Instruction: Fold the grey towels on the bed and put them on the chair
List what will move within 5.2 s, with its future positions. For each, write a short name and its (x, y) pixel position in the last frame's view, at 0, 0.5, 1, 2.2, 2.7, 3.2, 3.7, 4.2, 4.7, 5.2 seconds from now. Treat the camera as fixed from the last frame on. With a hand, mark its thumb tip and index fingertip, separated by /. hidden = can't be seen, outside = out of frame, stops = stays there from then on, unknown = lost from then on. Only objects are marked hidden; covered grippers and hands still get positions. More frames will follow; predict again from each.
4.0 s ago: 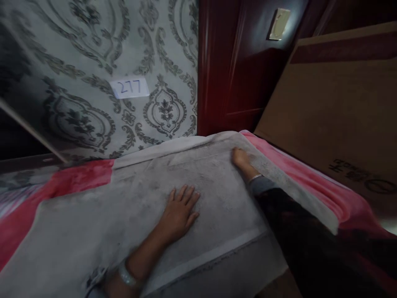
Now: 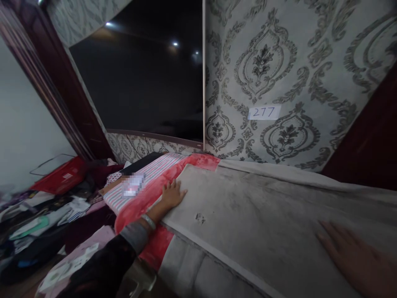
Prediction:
grey towel: (273, 228) (273, 228) (273, 228) (273, 228) (273, 228) (255, 222) (260, 230) (260, 235) (267, 242) (267, 242)
left hand: (187, 190)/(181, 181) (202, 173)/(200, 167) unknown

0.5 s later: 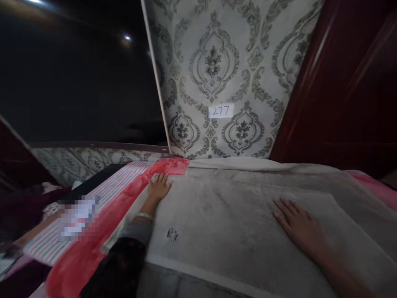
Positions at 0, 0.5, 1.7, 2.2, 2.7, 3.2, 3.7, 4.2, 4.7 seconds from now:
grey towel: (239, 223) (239, 223) (239, 223) (239, 223) (226, 224) (231, 232) (231, 241) (237, 250) (237, 250)
right hand: (275, 213)/(273, 200) (250, 197)/(250, 188) (293, 219)/(291, 204) (395, 267)/(387, 247) outside (275, 297)/(263, 275) outside/(268, 292) (252, 272)/(246, 242) outside/(251, 267)

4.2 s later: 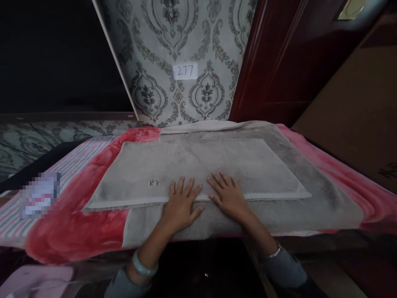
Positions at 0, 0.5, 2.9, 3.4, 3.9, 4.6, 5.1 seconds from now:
grey towel: (195, 170) (195, 170) (205, 171) (215, 169) (227, 167) (223, 170) (222, 168)
left hand: (199, 206)/(200, 186) (191, 206)/(195, 194) (97, 193)/(95, 198) unknown
right hand: (212, 192)/(208, 177) (217, 205)/(212, 191) unknown

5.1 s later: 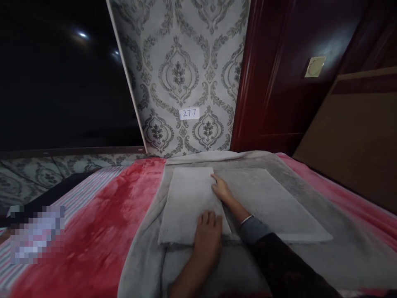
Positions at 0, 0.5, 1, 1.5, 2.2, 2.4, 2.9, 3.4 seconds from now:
left hand: (211, 230)/(219, 216) (218, 237)/(227, 223) (223, 236)/(232, 228) (196, 195)/(203, 191) (193, 182)/(188, 174) (190, 181)/(185, 173) (194, 200)/(194, 188) (191, 199)/(193, 188)
right hand: (212, 185)/(208, 174) (213, 186)/(212, 176) (215, 185)/(213, 176) (210, 187)/(209, 176) (198, 181)/(203, 173) (201, 180)/(206, 172) (199, 209)/(199, 193) (226, 224)/(220, 209)

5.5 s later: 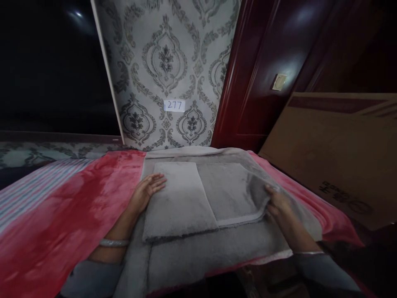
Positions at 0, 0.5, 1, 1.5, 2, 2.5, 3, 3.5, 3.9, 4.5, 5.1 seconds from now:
grey towel: (205, 195) (190, 196) (190, 196) (187, 197) (187, 197) (187, 195) (183, 197) (187, 195) stops
left hand: (153, 177)/(160, 176) (155, 179)/(161, 174) (171, 178)/(168, 172) (160, 183)/(165, 173) (159, 182)/(163, 173) (158, 180)/(163, 174) (161, 177)/(164, 168) (174, 186)/(172, 178) (196, 178)/(198, 170) (177, 168)/(178, 163) (181, 175)/(176, 167)
right hand: (260, 182)/(258, 184) (176, 216)/(167, 203) (186, 228)/(173, 208) (171, 225)/(160, 212) (168, 228)/(156, 216) (168, 226)/(156, 216) (177, 207)/(172, 197) (184, 213)/(178, 197) (187, 216)/(179, 197) (188, 217)/(180, 198) (189, 175)/(191, 167)

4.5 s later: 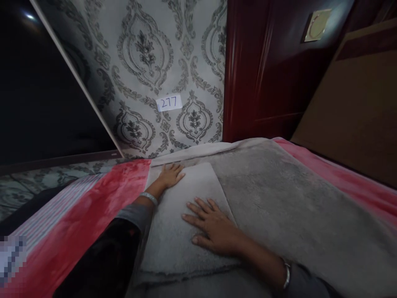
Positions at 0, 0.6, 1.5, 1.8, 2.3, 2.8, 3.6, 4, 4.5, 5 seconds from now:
grey towel: (187, 215) (187, 215) (187, 215) (192, 216) (194, 216) (188, 218) (160, 264) (164, 257) (192, 243) (211, 237)
left hand: (183, 175)/(185, 167) (187, 184)/(182, 173) (172, 238)/(175, 213) (144, 258)/(153, 237) (157, 251)/(151, 224) (154, 255)/(151, 228) outside/(96, 289) outside/(101, 283) (119, 211)/(123, 204) (184, 202)/(182, 184)
right hand: (193, 245)/(182, 219) (197, 182)/(199, 171) (216, 247)/(208, 222) (236, 246)/(231, 223) (231, 231)/(232, 207) (226, 230)/(220, 210) (196, 191)/(193, 182) (181, 190)/(181, 190) (236, 180)/(233, 171) (229, 196)/(228, 180)

